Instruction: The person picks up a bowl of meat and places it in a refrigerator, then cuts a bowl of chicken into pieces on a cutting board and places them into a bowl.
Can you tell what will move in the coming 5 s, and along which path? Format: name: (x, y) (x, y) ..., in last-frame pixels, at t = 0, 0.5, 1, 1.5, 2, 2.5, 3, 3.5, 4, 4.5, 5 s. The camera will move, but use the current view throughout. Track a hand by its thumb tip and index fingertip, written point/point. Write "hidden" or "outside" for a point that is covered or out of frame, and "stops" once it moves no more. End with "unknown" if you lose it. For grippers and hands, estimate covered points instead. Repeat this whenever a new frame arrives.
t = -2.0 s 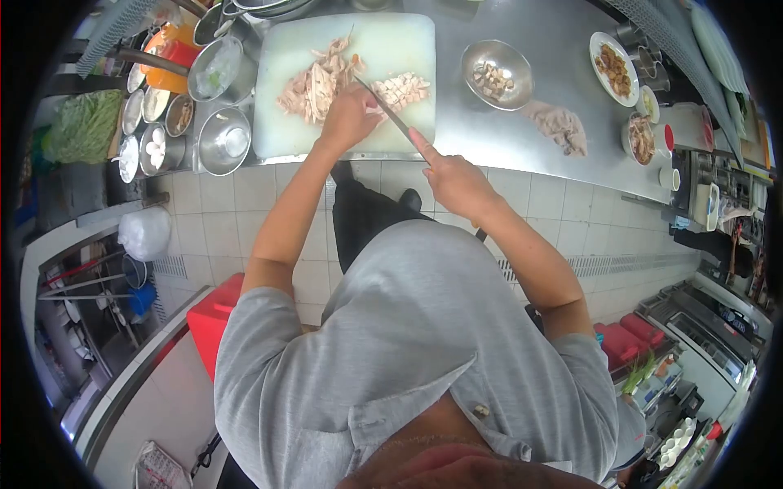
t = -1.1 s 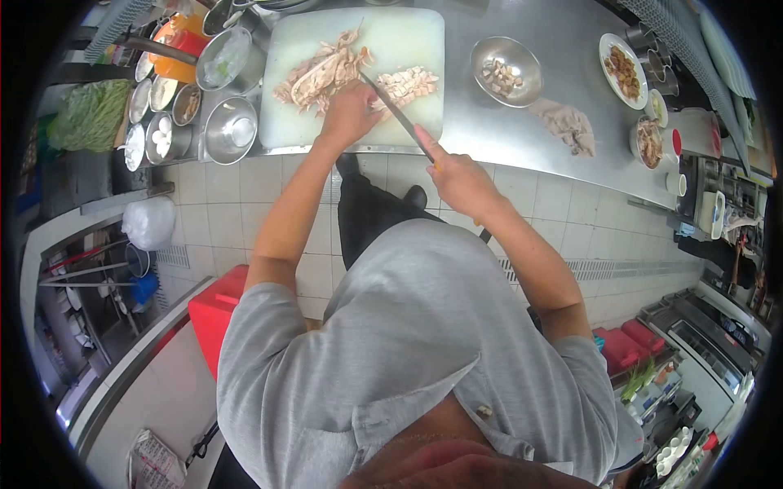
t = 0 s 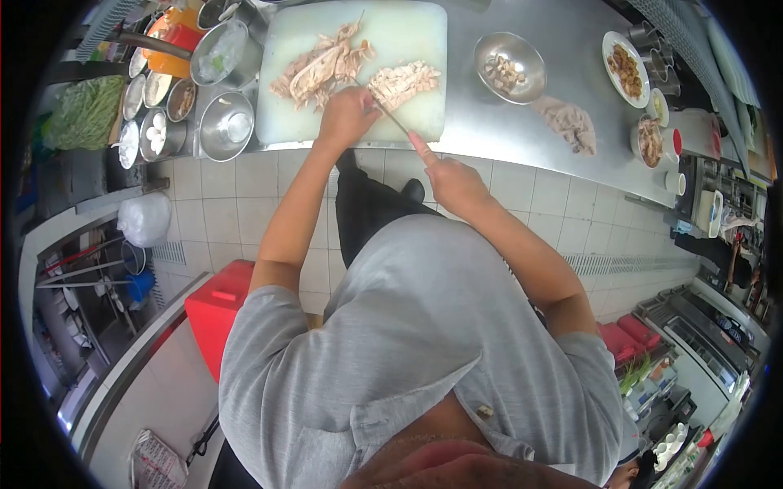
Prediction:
knife with orange handle: (404, 130) (457, 99) (417, 112) (472, 93) (543, 116) (464, 99) (442, 134) (485, 129) (544, 119) (447, 125) (447, 123)
first batch of diced chicken: (403, 84) (405, 83) (398, 80) (452, 42) (526, 80) (510, 74) stops
portion of cooked chicken meat: (316, 71) (316, 71) (316, 71) (316, 71) (316, 71) (316, 71) (316, 71) (316, 71) (316, 71) (320, 74) (361, 90)
left hand: (376, 113)/(366, 104) (384, 114)/(375, 62) (396, 95)/(388, 54) (451, 59)/(446, 18) (517, 79)/(521, 63) (383, 87)/(383, 74) (392, 112)/(382, 80) (452, 71)/(448, 46) (400, 35)/(389, 19) (315, 81)/(312, 73) (347, 93)/(341, 76)
right hand: (434, 178)/(414, 136) (472, 150)/(469, 106) (422, 148)/(428, 102) (468, 125)/(487, 79) (536, 139)/(555, 107) (482, 148)/(476, 110) (461, 175)/(456, 138) (490, 159)/(494, 121) (537, 160)/(552, 125) (458, 159)/(458, 122) (457, 158)/(460, 120)

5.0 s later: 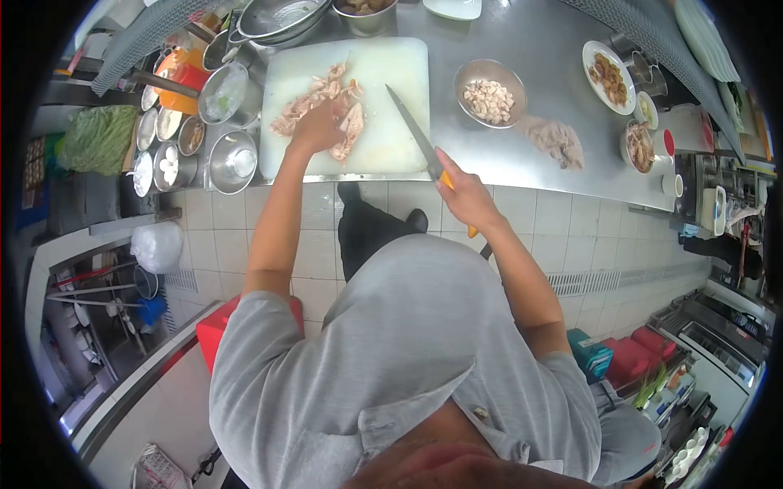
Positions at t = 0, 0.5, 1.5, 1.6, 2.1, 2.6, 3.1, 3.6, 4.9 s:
knife with orange handle: (428, 153) (429, 150) (419, 139) (418, 137) (412, 127) (406, 127) (404, 128) (401, 127) (397, 131)
portion of cooked chicken meat: (350, 127) (379, 114) (393, 114) (393, 113) (393, 115) (394, 111) (393, 111) (392, 109) (387, 106)
left hand: (338, 130)/(333, 115) (371, 116)/(363, 102) (389, 117)/(384, 104) (388, 117)/(384, 105) (386, 118)/(381, 106) (388, 116)/(382, 107) (384, 116)/(379, 105) (385, 118)/(378, 108) (380, 129)/(377, 115)
right hand: (440, 185)/(441, 149) (438, 178)/(439, 141) (443, 187)/(433, 145) (444, 186)/(429, 142) (433, 174)/(424, 133) (436, 180)/(418, 135) (427, 173)/(417, 134) (432, 180)/(410, 135) (424, 184)/(406, 142)

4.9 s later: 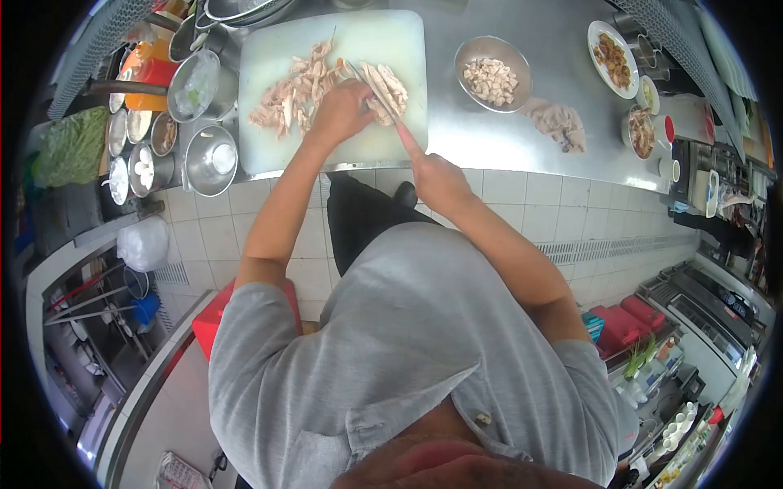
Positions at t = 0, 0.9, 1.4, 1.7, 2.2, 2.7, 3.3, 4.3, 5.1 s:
knife with orange handle: (394, 119) (389, 124) (433, 123) (440, 120) (424, 108) (413, 106) (407, 106) (398, 113) (395, 121)
left hand: (373, 115)/(369, 99) (371, 114)/(363, 104) (363, 103)/(380, 79) (377, 115)/(377, 85) (388, 103)/(383, 90) (387, 102)/(382, 91) (383, 103)/(377, 91) (372, 109)/(367, 98) (364, 111)/(359, 102)
right hand: (425, 176)/(404, 130) (424, 182)/(401, 134) (437, 157)/(441, 109) (447, 152)/(452, 113) (438, 148)/(432, 107) (442, 158)/(423, 110) (442, 157)/(419, 111) (430, 159)/(407, 113) (437, 174)/(408, 125)

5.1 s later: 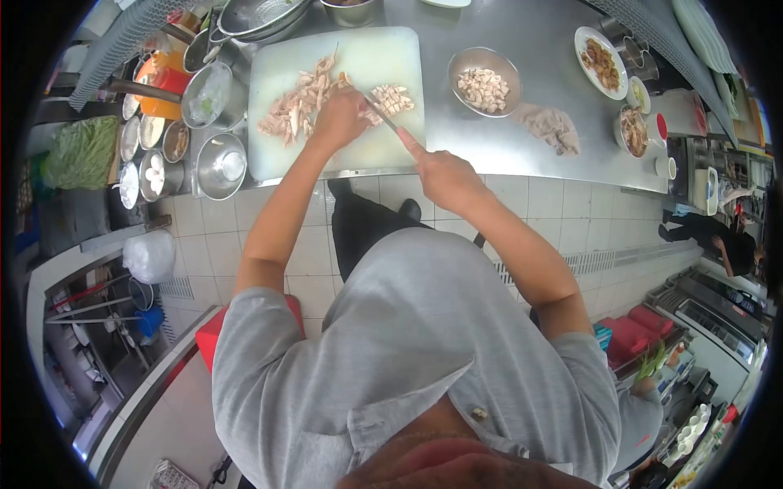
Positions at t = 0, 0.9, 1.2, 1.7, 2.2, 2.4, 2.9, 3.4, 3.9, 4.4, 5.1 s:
knife with orange handle: (393, 125) (388, 125) (385, 132) (383, 134) (382, 138) (379, 135) (377, 138) (374, 142) (370, 147) (430, 121) (408, 124)
portion of cooked chicken meat: (387, 103) (383, 104) (382, 101) (382, 102) (378, 103) (378, 102) (376, 104) (375, 105) (373, 106) (382, 104) (385, 79)
left hand: (365, 119)/(360, 111) (358, 123)/(352, 113) (355, 128)/(353, 119) (353, 129)/(351, 123) (347, 130)/(347, 123) (346, 130)/(345, 123) (345, 133)/(341, 127) (342, 133)/(338, 129) (330, 139)/(325, 131) (362, 129)/(353, 82) (383, 99)/(375, 64)
right hand: (434, 173)/(405, 129) (427, 169)/(401, 126) (422, 180)/(395, 140) (421, 181)/(392, 142) (423, 182)/(391, 142) (421, 179)/(391, 139) (420, 181)/(389, 142) (418, 183)/(385, 143) (414, 188)/(382, 150) (447, 163)/(441, 122) (408, 152)/(418, 109)

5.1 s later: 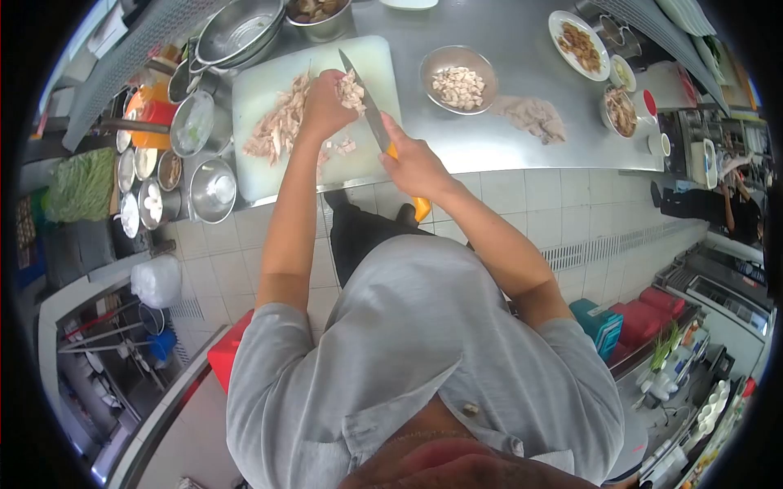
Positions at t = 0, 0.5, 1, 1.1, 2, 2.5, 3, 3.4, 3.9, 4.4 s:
knife with orange handle: (380, 132) (495, 117) (488, 121) (487, 119) (401, 132) (388, 145) (406, 140) (394, 151) (383, 155) (396, 144)
portion of cooked chicken meat: (351, 92) (478, 81) (450, 84) stops
left hand: (356, 110)/(345, 77) (460, 83)/(460, 62) (466, 96)/(479, 71) (459, 97)/(471, 72) (332, 117)/(339, 105) (344, 151)/(334, 139) (342, 149)/(336, 119) (350, 134)/(343, 117) (354, 137)/(348, 131) (323, 95)/(323, 84)
right hand: (383, 160)/(390, 116) (490, 139)/(506, 101) (485, 148)/(499, 113) (485, 147)/(498, 113) (420, 163)/(410, 123) (408, 178)/(396, 138) (424, 178)/(416, 138) (412, 185)/(404, 143) (408, 190)/(393, 151) (415, 175)/(404, 134)

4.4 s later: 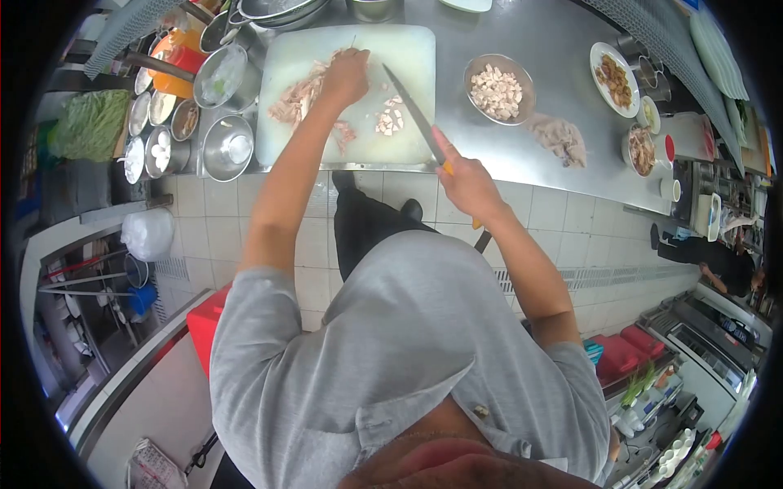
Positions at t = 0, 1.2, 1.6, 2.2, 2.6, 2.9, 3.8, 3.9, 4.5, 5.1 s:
knife with orange handle: (429, 137) (430, 130) (444, 119) (420, 142) (529, 134) (517, 142) (445, 137) (446, 138) (442, 126) (432, 123)
small pinkish chicken scrap: (344, 133) (344, 133) (344, 133) (344, 133) (344, 133) (344, 133) (344, 133) (344, 133) (405, 94) (404, 100)
left hand: (362, 73)/(364, 63) (374, 91)/(376, 87) (386, 133)/(373, 93) (398, 108)/(391, 83) (504, 93)/(506, 72) (440, 110)/(453, 90) (376, 95)/(377, 73) (369, 92)/(373, 72) (407, 88)/(397, 81) (401, 94)/(397, 90)
right hand: (442, 171)/(439, 128) (446, 172)/(442, 128) (462, 165)/(454, 124) (423, 173)/(428, 132) (525, 162)/(538, 124) (513, 173)/(529, 134) (452, 170)/(456, 128) (453, 170)/(457, 128) (449, 163)/(453, 121) (444, 160)/(442, 121)

